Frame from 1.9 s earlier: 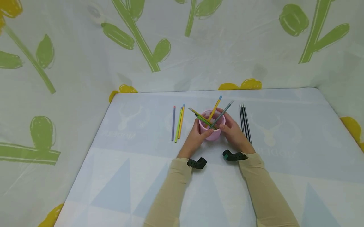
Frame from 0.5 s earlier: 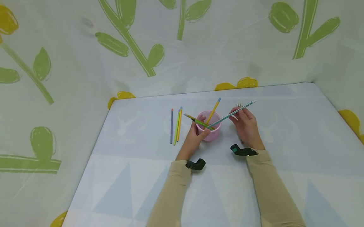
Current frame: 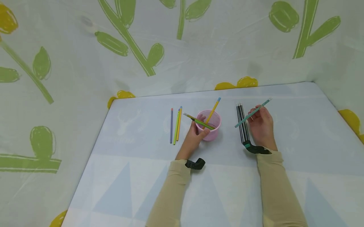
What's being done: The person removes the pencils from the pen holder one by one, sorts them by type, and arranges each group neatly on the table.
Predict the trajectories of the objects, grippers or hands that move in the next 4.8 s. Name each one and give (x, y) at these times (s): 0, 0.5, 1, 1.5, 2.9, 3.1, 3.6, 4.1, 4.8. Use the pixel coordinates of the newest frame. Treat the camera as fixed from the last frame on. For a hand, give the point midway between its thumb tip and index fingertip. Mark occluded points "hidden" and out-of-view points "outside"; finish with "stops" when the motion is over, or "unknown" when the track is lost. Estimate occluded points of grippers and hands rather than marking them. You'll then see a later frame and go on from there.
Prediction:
teal striped pencil: (253, 113) (253, 112) (257, 113) (252, 109) (249, 116) stops
right hand: (258, 108) (259, 107) (260, 105) (252, 109) (250, 114) (248, 116) (246, 118) (246, 118) (250, 118)

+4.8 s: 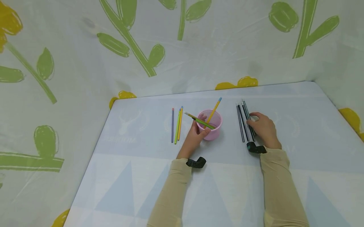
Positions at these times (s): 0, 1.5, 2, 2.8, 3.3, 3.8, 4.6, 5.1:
green pencil: (202, 123) (202, 123) (202, 123) (202, 123) (200, 122) (199, 121) (178, 119) (160, 122)
left hand: (206, 122) (206, 122) (204, 121) (199, 119) (199, 120) (197, 120) (165, 116) (148, 119)
right hand: (250, 118) (228, 113) (216, 114) (210, 119) stops

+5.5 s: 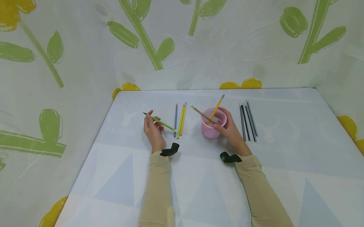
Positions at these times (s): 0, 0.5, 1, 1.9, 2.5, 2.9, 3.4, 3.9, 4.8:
green pencil: (160, 122) (158, 121) (164, 116) (173, 119) (177, 120) (178, 120) stops
left hand: (148, 113) (152, 111) (161, 111) (173, 120) (176, 121) (174, 119) (174, 114) (178, 113) (203, 118)

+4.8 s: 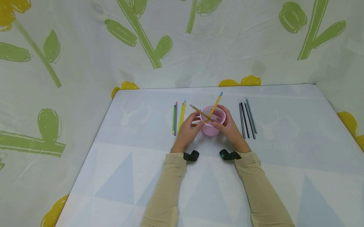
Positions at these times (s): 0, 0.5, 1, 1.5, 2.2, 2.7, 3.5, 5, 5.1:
gold striped pencil: (202, 113) (202, 113) (202, 113) (202, 117) (206, 122) (217, 113) (271, 104) (264, 114) (265, 114)
left hand: (202, 116) (209, 120) (211, 122) stops
right hand: (215, 114) (216, 113) (217, 111) (212, 115) (206, 124) (213, 118) (266, 100) (259, 115) (259, 115)

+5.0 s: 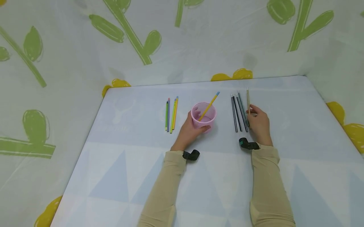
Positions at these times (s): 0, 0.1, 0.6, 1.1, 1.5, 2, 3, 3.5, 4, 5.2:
gold striped pencil: (249, 107) (249, 108) (251, 110) (242, 103) stops
left hand: (202, 118) (202, 117) (203, 118) (202, 118) (202, 117) (202, 117) (201, 117) (201, 117) (201, 117) (190, 111)
right hand: (251, 109) (251, 109) (252, 111) (253, 106) (249, 103) (235, 102) (206, 108) (204, 111) stops

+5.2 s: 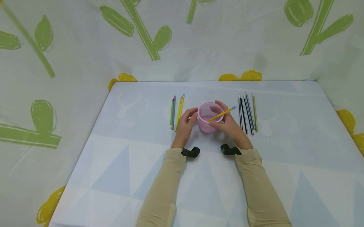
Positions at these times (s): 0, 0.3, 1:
left hand: (197, 111) (196, 110) (209, 104)

